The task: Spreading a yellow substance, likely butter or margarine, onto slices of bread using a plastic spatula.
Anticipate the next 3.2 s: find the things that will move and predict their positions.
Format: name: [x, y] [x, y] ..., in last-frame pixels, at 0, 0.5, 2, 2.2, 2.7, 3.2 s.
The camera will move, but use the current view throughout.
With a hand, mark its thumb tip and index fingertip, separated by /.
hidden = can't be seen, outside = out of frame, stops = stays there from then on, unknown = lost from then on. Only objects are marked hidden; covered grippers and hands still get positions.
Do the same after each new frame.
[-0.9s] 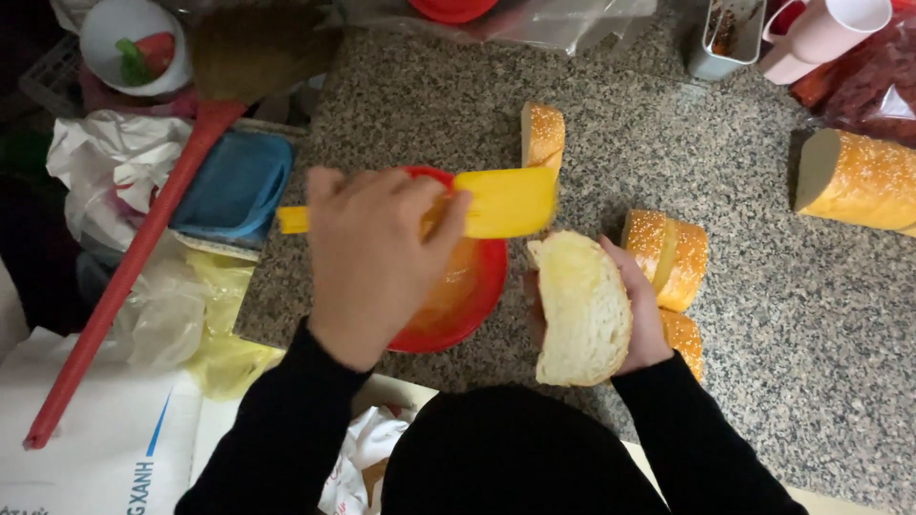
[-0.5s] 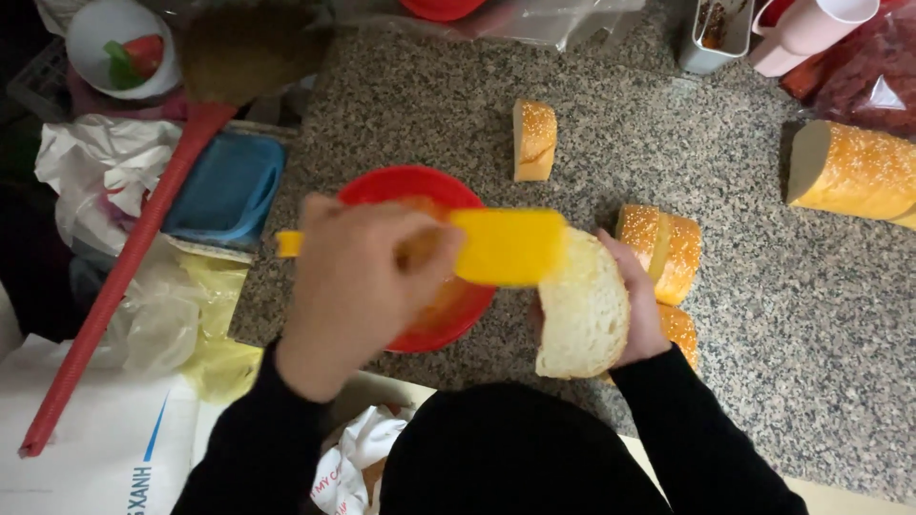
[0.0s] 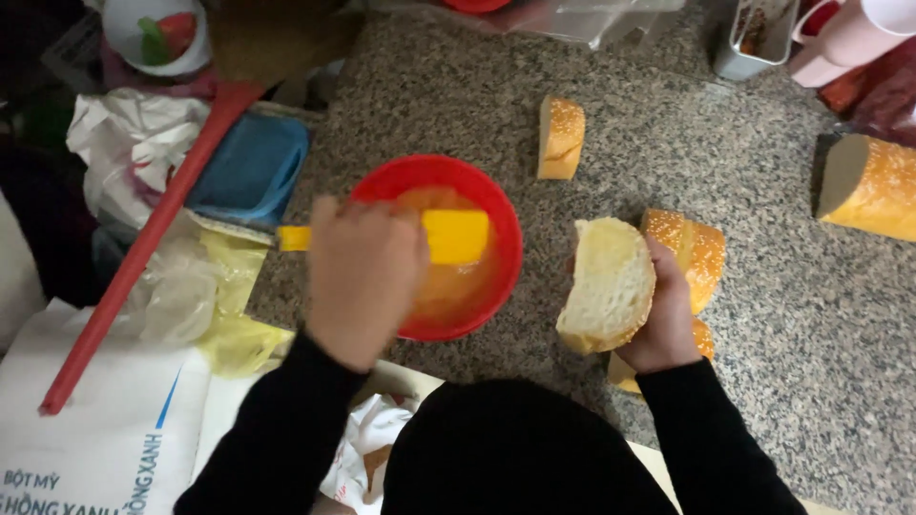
yellow plastic spatula: [389, 237] [422, 258] [468, 251] [531, 247] [527, 220] [518, 297]
slice of white sesame bread: [607, 285] [592, 282] [601, 262] [584, 304] [583, 310] [649, 284]
left hand: [422, 227]/[410, 244] [434, 256]/[439, 268] [506, 257]/[492, 252] [569, 255]/[532, 246] [590, 242]/[546, 229] [569, 290]/[531, 296]
right hand: [640, 238]/[586, 234] [635, 241]/[572, 242] [637, 216]/[576, 224] [590, 233]/[552, 249] [598, 253]/[568, 252] [690, 238]/[633, 236]

